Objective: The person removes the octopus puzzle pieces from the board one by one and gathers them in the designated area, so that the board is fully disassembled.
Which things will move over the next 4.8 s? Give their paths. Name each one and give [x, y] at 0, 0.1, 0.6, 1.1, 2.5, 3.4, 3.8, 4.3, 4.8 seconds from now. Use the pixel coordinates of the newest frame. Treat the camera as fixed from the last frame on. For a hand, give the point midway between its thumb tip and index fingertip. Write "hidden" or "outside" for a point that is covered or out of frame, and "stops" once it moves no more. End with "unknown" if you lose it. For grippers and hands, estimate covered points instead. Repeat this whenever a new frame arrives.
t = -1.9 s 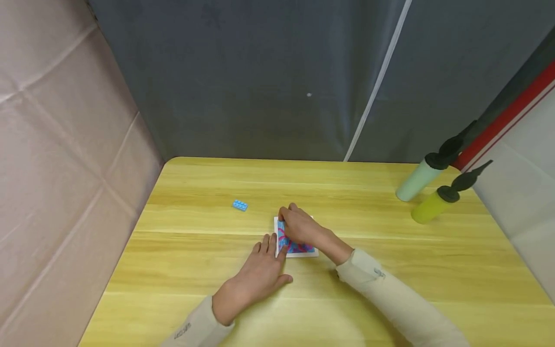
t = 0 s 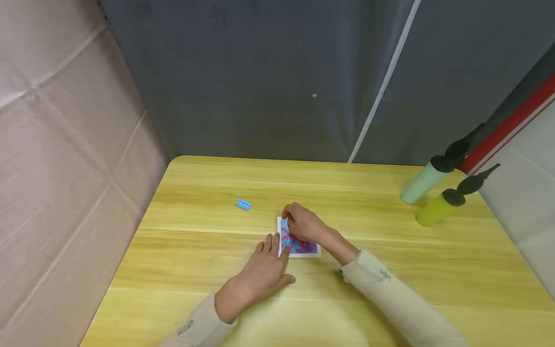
light blue puzzle piece with pink edge: [284, 224] [285, 224] [285, 224] [284, 223] [285, 224] [286, 224] [289, 224] [297, 223] [307, 222]
right hand: [285, 222] [285, 223] [285, 223] [285, 223] [285, 222] [286, 221] [289, 222] [299, 220] [308, 219]

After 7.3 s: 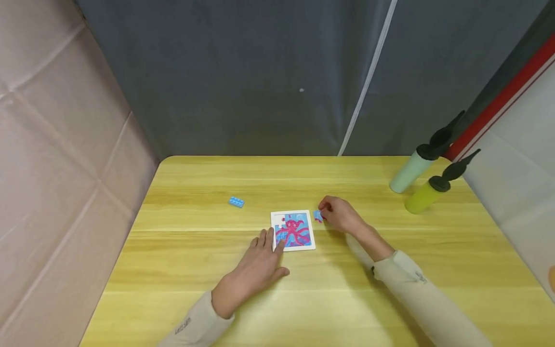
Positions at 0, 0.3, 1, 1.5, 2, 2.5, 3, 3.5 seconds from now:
right hand: [321, 211] [316, 211] [301, 215] [292, 218] [287, 221] [288, 221] [289, 219] [292, 217]

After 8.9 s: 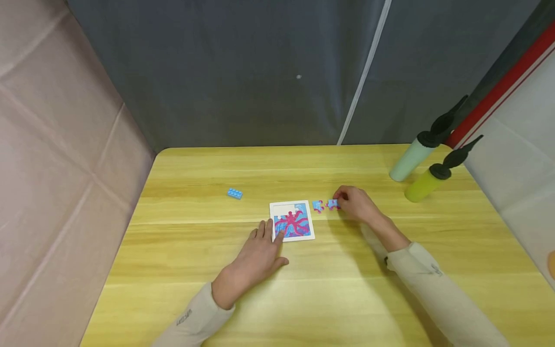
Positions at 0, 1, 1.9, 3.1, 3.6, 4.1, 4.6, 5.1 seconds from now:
right hand: [338, 201] [332, 196] [312, 203] [298, 213] [299, 212] [301, 206] stops

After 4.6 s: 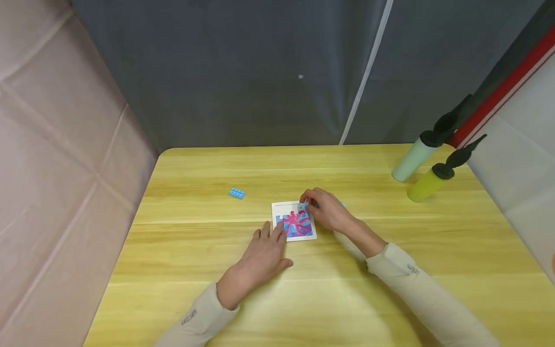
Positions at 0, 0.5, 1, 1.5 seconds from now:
left hand: [290, 248] [303, 241] [303, 240] unknown

